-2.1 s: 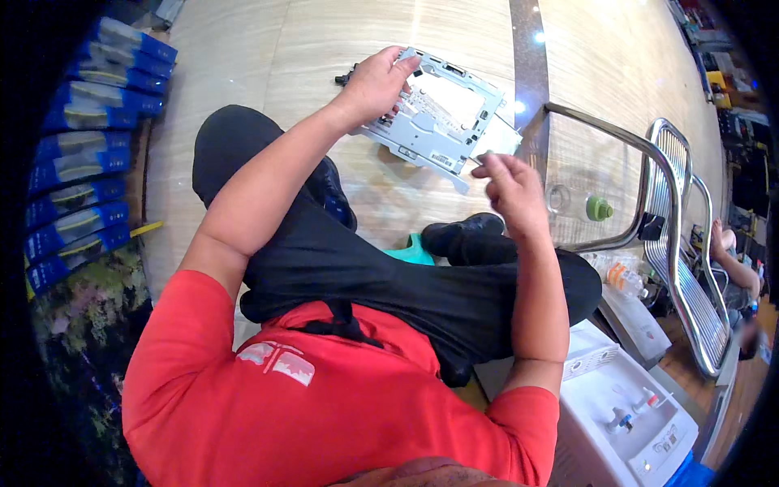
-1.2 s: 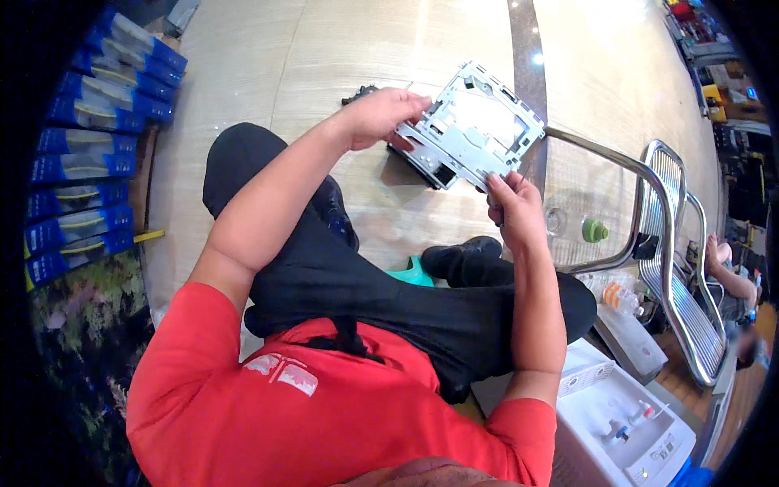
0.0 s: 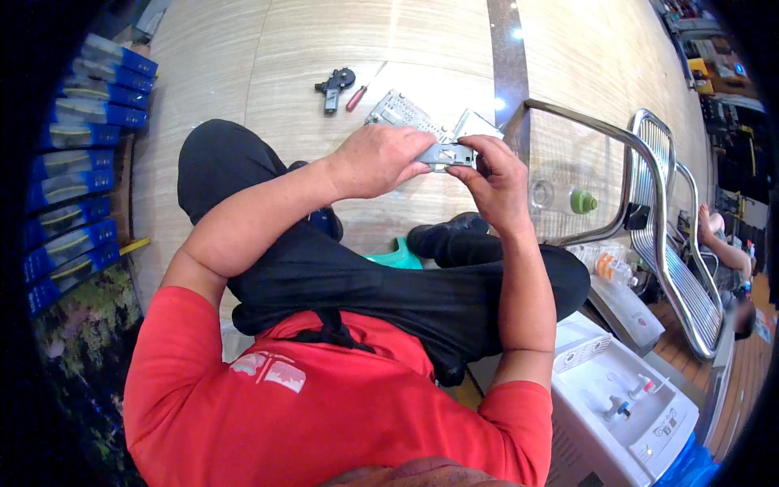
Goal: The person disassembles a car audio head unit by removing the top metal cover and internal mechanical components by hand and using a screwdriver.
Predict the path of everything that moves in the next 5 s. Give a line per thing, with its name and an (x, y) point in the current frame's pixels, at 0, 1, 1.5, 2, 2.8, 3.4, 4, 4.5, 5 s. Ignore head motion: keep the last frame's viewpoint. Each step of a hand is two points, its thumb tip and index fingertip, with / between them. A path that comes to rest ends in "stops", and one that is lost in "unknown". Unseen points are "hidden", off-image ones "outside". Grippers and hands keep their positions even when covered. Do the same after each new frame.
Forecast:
silver metal bracket frame: (438, 155) (458, 127) (420, 63) (450, 107) (441, 110) (438, 143) (509, 127) (558, 128) (559, 127)
car audio head unit: (402, 119) (402, 119) (402, 119) (402, 119) (402, 119) (402, 119) (402, 119) (436, 143) (404, 152)
small thin screwdriver: hidden hidden hidden (538, 131) (478, 186) hidden hidden hidden hidden
left hand: (425, 170)/(431, 143) (408, 145)/(432, 122) (396, 81)/(395, 77) (414, 94)/(420, 99) (417, 108)/(420, 95) (416, 135)/(425, 115) (407, 101)/(399, 89) (413, 91)/(357, 105) (372, 144)/(329, 148)
right hand: (452, 170)/(463, 141) (490, 165)/(494, 141) (514, 143)/(538, 121) (517, 128)/(512, 123) (486, 134)/(477, 140) (483, 146)/(494, 132) (528, 139)/(542, 138) (572, 147)/(585, 146) (572, 139)/(586, 138)

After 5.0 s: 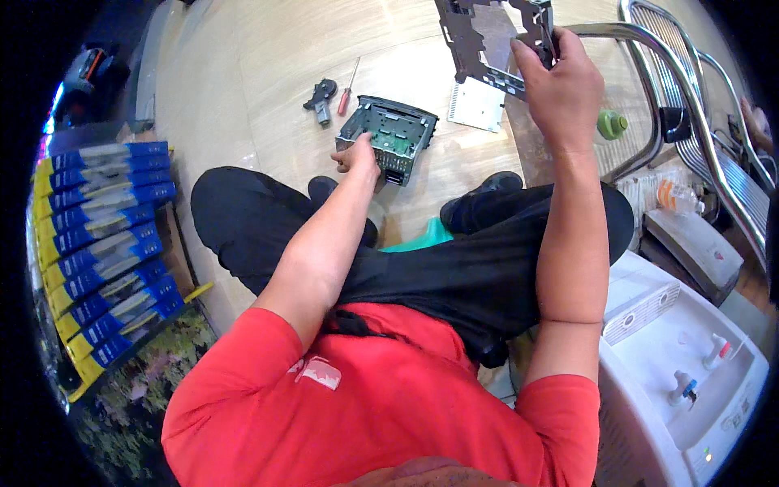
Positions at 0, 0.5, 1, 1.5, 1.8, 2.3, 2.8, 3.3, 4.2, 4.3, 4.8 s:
silver metal bracket frame: (497, 39) (476, 61) (419, 127) (407, 138) (409, 142) (400, 140) (395, 143) stops
left hand: (368, 139)/(334, 157) (376, 163)/(374, 152) (370, 150)/(366, 152) (389, 155)/(392, 149) (402, 158)/(405, 154) (401, 156)/(404, 151) (386, 160)/(388, 155) (386, 161)/(381, 158) (392, 159)/(383, 158) (391, 160)/(381, 160) (392, 157)/(376, 163)
right hand: (517, 44)/(540, 37) (497, 61)/(519, 55) (427, 109)/(444, 103) (411, 119)/(425, 111) (421, 125)/(429, 116) (407, 112)/(411, 107) (405, 111)/(410, 109) (401, 113)/(405, 111) stops

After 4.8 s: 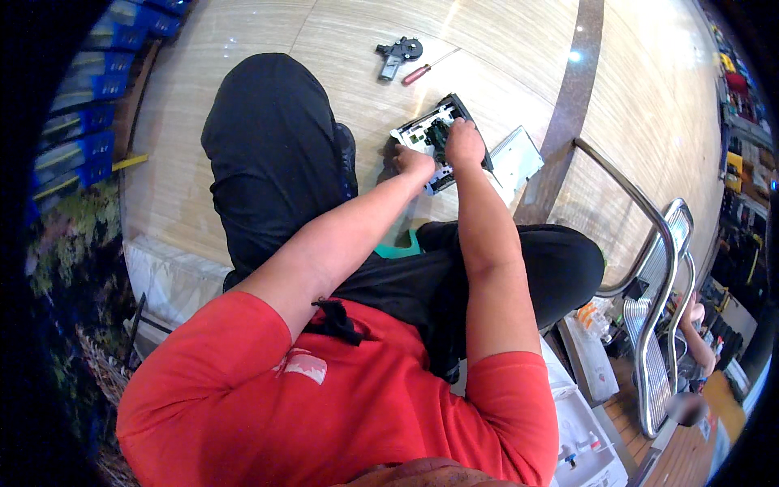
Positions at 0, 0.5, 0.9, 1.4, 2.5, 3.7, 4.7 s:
small thin screwdriver: hidden (499, 147) (471, 164) (438, 157) hidden (452, 147) (454, 150)
left hand: (423, 158)/(401, 148) (419, 149)/(420, 149) (410, 141)/(410, 140) (402, 142)/(398, 144) (400, 134)/(399, 132) (397, 132)/(397, 127) (410, 136)/(399, 118)
right hand: (455, 130)/(458, 128) (491, 151)/(493, 156) (455, 168)/(453, 176) (438, 156)/(439, 163) (447, 159)/(445, 164) (444, 158)/(439, 162) (447, 160)/(444, 167)

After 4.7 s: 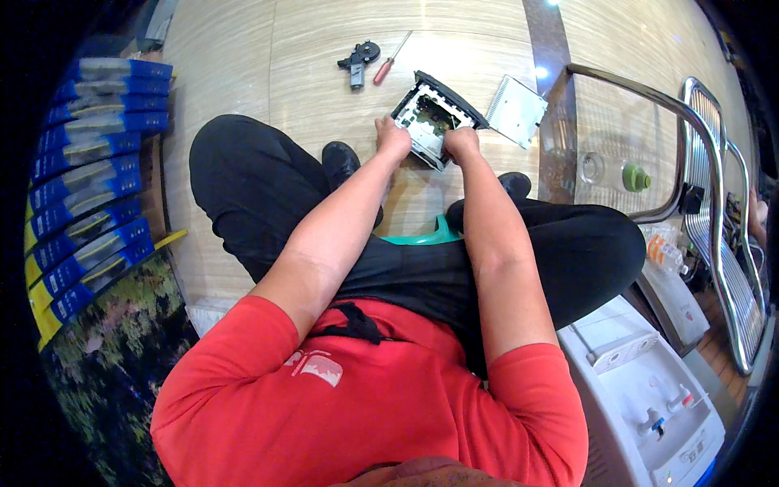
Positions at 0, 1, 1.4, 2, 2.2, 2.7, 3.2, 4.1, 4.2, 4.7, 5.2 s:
silver metal bracket frame: (432, 122) (432, 122) (429, 122) (436, 124) (432, 122) (436, 121) (433, 122) (431, 121) (431, 121) (436, 131) (438, 137)
left hand: (401, 127)/(386, 116) (399, 131)/(394, 116) (398, 128)/(392, 115) (403, 128)/(395, 117) (402, 128)/(397, 116) (403, 127)/(399, 114) (401, 125)/(400, 112) (405, 125)/(404, 106) (403, 124)/(402, 105) (405, 138)/(404, 121) (414, 136)/(411, 122)
right hand: (450, 136)/(451, 144) (450, 137)/(450, 141) (448, 137)/(449, 142) (452, 139)/(453, 142) (450, 139)/(452, 142) (450, 135)/(454, 144) (451, 134)/(453, 145) (446, 137)/(453, 143) (445, 136)/(451, 143) (456, 139)/(460, 148) (461, 142)/(465, 151)

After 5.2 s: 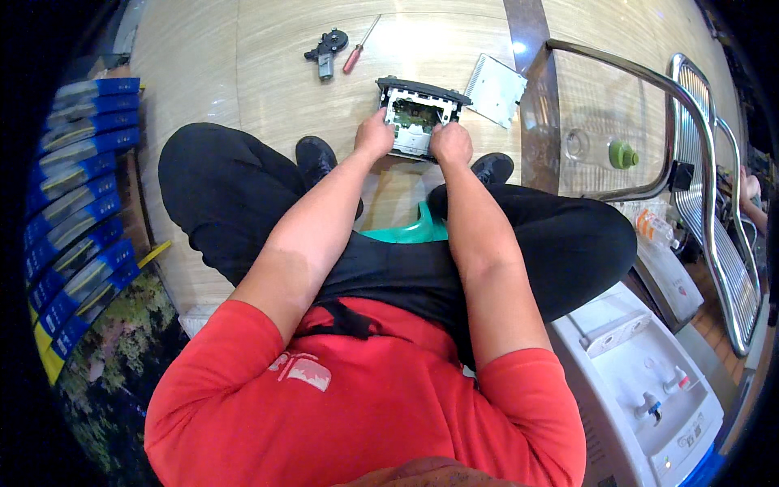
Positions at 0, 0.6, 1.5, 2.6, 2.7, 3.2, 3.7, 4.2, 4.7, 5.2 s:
left hand: (391, 125)/(388, 110) (391, 128)/(389, 105) (390, 127)/(389, 106) (393, 128)/(389, 114) (393, 129)/(389, 113) (394, 116)/(385, 106) (401, 109)/(390, 94) (402, 106)/(391, 100) (401, 107)/(392, 102) (406, 111)/(392, 106)

